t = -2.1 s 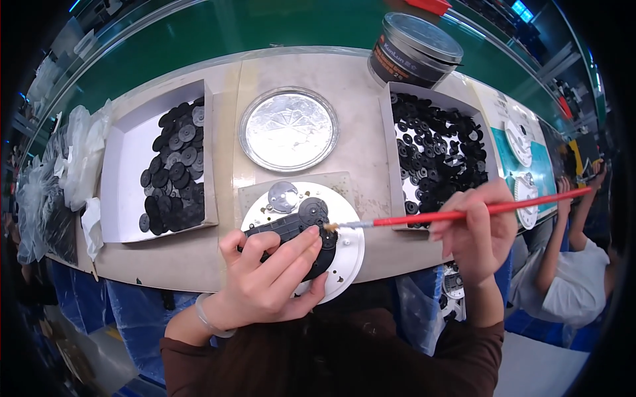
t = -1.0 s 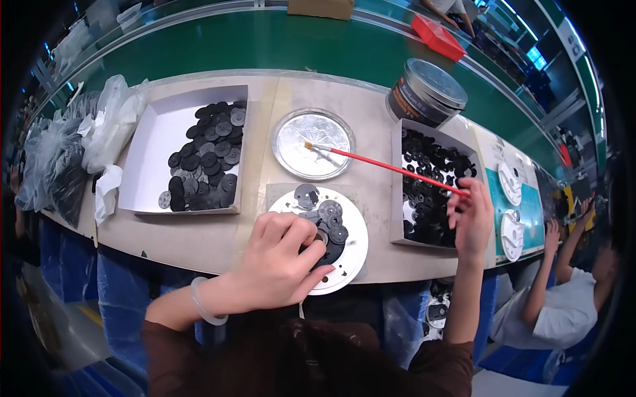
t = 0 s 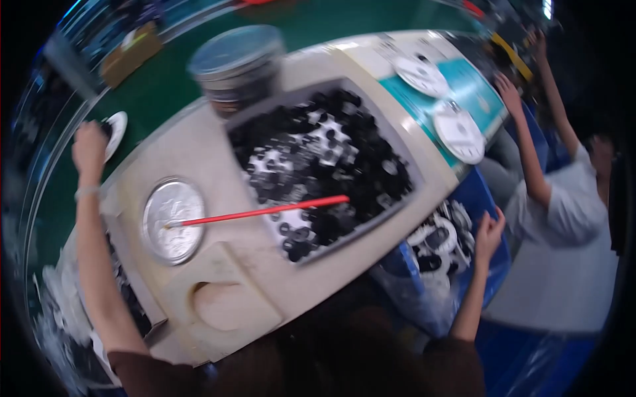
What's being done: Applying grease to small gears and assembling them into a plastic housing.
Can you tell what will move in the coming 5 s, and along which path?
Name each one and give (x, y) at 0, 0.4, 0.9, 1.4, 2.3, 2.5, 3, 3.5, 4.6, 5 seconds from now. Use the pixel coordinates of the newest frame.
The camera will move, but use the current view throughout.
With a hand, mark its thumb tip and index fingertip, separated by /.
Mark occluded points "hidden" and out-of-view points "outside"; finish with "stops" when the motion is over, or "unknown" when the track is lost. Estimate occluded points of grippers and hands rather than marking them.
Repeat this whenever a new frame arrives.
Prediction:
round white and black housing: (109, 136) (91, 154) stops
round white and black housing: hidden hidden hidden (462, 226) (215, 303) (214, 300) (224, 313) (224, 307) (220, 313) (221, 311)
large dark gear: hidden hidden hidden hidden hidden hidden hidden hidden (223, 271) (212, 282)
left hand: (95, 131)/(93, 133) (63, 243)/(72, 238) (82, 315)/(77, 305) (114, 318)/(127, 325) (244, 315)/(219, 308) (245, 310)/(220, 306) (253, 323)/(229, 320) (257, 316)/(234, 314) (254, 322)/(214, 318) (255, 323)/(216, 295)
right hand: (485, 213)/(493, 207) (450, 229)/(455, 229) (445, 231)/(452, 233) (457, 224)/(461, 225) (255, 269)/(266, 261) (245, 251)/(240, 238) (231, 270)/(212, 260) (133, 283)/(126, 280) (233, 268)/(239, 264) (217, 275)/(237, 275)

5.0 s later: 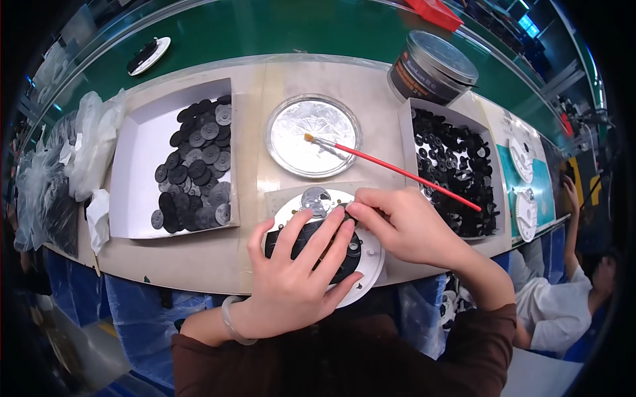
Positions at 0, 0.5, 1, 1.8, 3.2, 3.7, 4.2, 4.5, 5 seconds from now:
left hand: (349, 274)/(344, 227) (345, 274)/(342, 230) (346, 275)/(343, 233) (337, 267)/(337, 228) (340, 272)/(330, 257) (339, 272)/(330, 260) stops
right hand: (355, 209)/(367, 220) (351, 211)/(362, 220) (396, 192)/(403, 204) (471, 145)/(473, 146) (357, 230)/(349, 229) (359, 229)/(351, 228) (359, 230)/(349, 230) (359, 234)/(351, 233) (358, 228)/(352, 227)

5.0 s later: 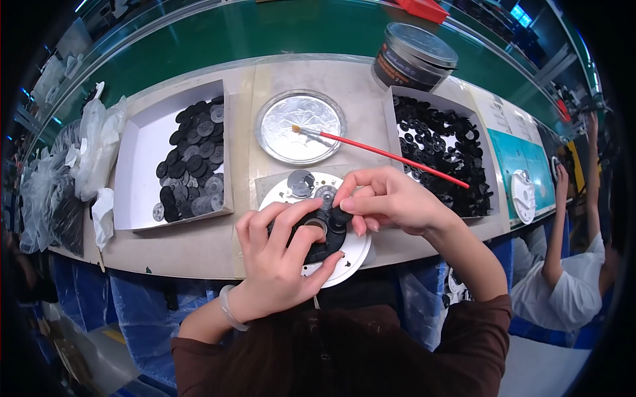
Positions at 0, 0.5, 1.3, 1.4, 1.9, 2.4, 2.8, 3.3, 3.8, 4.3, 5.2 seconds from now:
red-handled brush: (382, 153) (382, 153) (382, 153) (382, 153) (382, 153) (382, 153) (382, 153) (382, 153) (382, 153) (382, 153) (394, 98)
small black gear: hidden hidden hidden hidden hidden hidden hidden (354, 195) (343, 206) (335, 211) hidden
right hand: (342, 207)/(339, 208) (347, 218)/(348, 211) (339, 204)/(353, 218) (338, 205)/(353, 219) (343, 220)/(365, 220) (416, 141)/(416, 131) (410, 125)/(413, 126) (357, 190)/(353, 205) (346, 205)/(352, 217) (334, 207)/(354, 222) (458, 85)/(456, 70)

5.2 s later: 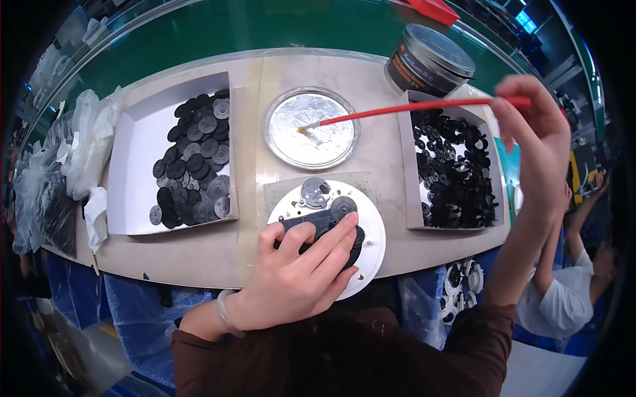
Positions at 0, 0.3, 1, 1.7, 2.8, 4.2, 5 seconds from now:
red-handled brush: (417, 106) (394, 85) (400, 68) (423, 104) (442, 262) (455, 211) (386, 140)
right hand: (489, 104)/(486, 87) (352, 100)/(348, 102) (353, 80)/(355, 78) (447, 86)/(436, 96) (439, 283)/(448, 266) (480, 201)/(471, 205) (483, 152)/(471, 146)

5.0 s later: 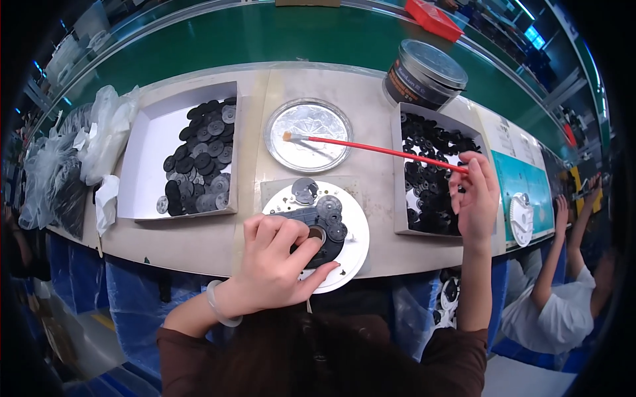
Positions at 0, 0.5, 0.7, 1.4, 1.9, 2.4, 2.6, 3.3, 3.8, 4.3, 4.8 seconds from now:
round white and black housing: (314, 235) (311, 231) (312, 230) (302, 197) (266, 54) (211, 36) (204, 39) stops
round white and black housing: hidden hidden hidden hidden hidden hidden hidden (445, 320) (471, 302) (311, 225) (316, 239)
left hand: (327, 265)/(316, 245) (326, 262)/(313, 248) (327, 263)/(315, 246) (301, 202)/(280, 179) (271, 45)/(264, 43) (226, 32)/(219, 34) (227, 35)/(203, 62) (170, 150)/(171, 183) (188, 166)/(192, 184) (321, 253)/(300, 235) (335, 261)/(319, 245)
right hand: (470, 159)/(459, 155) (443, 196)/(444, 181) (387, 245)/(382, 225) (430, 217)/(433, 199) (522, 274)/(521, 270) (471, 301)/(474, 302) (449, 294)/(451, 295) (442, 301)/(439, 304) (486, 295)/(485, 286) (340, 240)/(341, 210) (356, 206)/(346, 187)

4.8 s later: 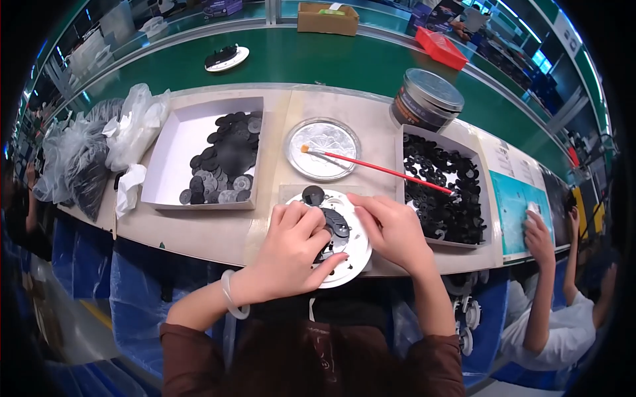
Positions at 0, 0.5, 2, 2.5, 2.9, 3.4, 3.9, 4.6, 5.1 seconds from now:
left hand: (339, 257)/(326, 241) (347, 254)/(331, 238) (343, 256)/(340, 216) (340, 261)/(342, 221) (339, 259)/(338, 220) (341, 257)/(336, 222) (341, 258)/(337, 225) (334, 255)/(333, 219) (338, 254)/(327, 225)
right hand: (361, 210)/(352, 193) (299, 158)/(289, 149) (348, 202)/(354, 216) (347, 205)/(352, 214) (346, 206)/(352, 215) (345, 207)/(353, 215) (362, 201)/(371, 214) (446, 169)/(452, 167) (361, 218)/(363, 226)

